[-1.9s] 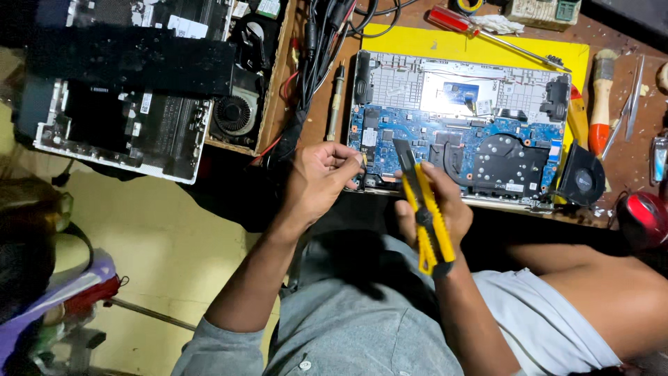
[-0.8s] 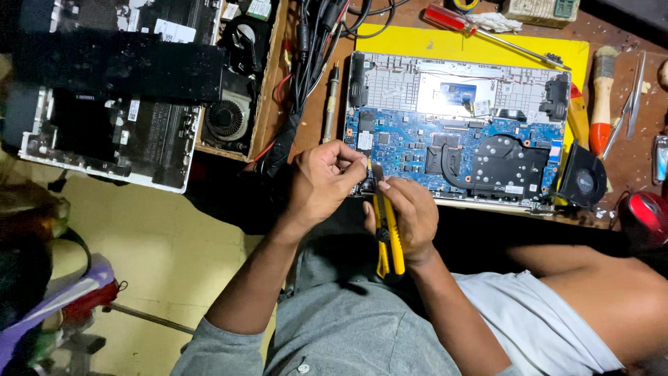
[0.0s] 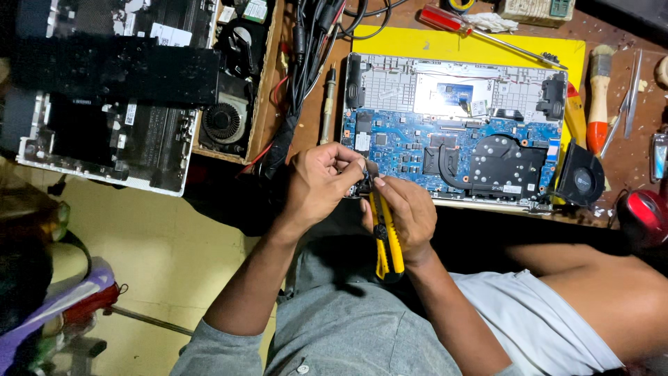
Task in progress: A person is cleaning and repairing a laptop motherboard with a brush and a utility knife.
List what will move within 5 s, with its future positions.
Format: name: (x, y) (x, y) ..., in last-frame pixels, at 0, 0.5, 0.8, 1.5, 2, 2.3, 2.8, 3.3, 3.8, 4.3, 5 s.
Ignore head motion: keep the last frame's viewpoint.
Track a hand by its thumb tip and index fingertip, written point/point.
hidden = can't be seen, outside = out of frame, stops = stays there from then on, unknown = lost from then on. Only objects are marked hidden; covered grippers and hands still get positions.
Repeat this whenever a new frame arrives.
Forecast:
yellow utility knife: (385, 225) (385, 224) (386, 225) (384, 224) (384, 224) (384, 224) (385, 225) (384, 223) (383, 225) (384, 225) (405, 223)
left hand: (361, 164)/(363, 159) (361, 165)/(364, 160) (362, 163)/(363, 159) (364, 163)/(365, 157) (365, 164)/(365, 159) (365, 164)/(365, 158) (363, 164)/(364, 159) (363, 163)/(364, 157) (365, 163)/(366, 157) (363, 164)/(366, 158) (401, 184)/(362, 169)
right hand: (364, 199)/(376, 181) (364, 199)/(376, 181) (365, 198)/(377, 180) (362, 198)/(376, 181) (361, 198)/(375, 180) (362, 197)/(374, 180) (364, 198)/(376, 181) (364, 197)/(377, 178) (360, 199)/(374, 180) (361, 201)/(373, 183) (389, 197)/(414, 178)

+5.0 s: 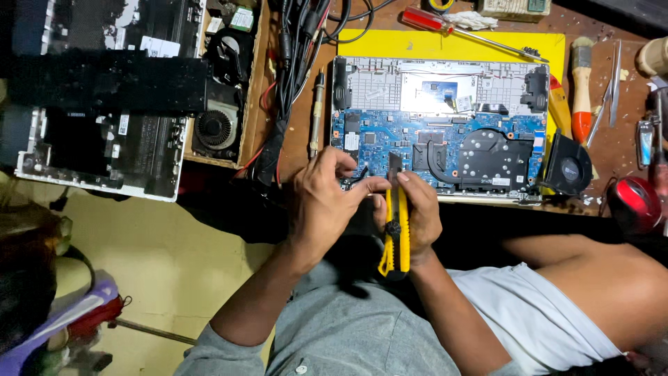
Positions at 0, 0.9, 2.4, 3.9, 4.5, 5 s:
yellow utility knife: (396, 220) (392, 222) (377, 228) stops
small cable connector: (361, 173) (353, 173) (349, 166) stops
left hand: (389, 181)/(350, 169) (338, 164)/(342, 150) (346, 167)/(350, 148) stops
right hand: (379, 195)/(402, 176) (370, 198)/(392, 177) (353, 208)/(364, 188) stops

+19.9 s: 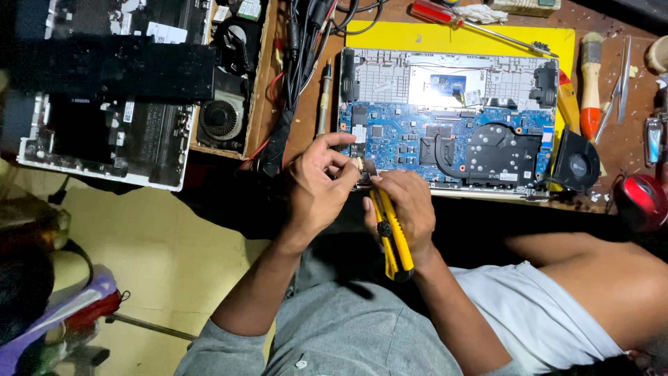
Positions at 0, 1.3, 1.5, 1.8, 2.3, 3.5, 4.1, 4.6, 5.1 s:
left hand: (351, 163)/(355, 142) (349, 162)/(354, 140) (349, 164)/(353, 141) (350, 163)/(355, 142) (349, 162)/(353, 141) (349, 163)/(353, 144) (349, 161)/(354, 144) (350, 161)/(354, 144) (369, 165)/(359, 151)

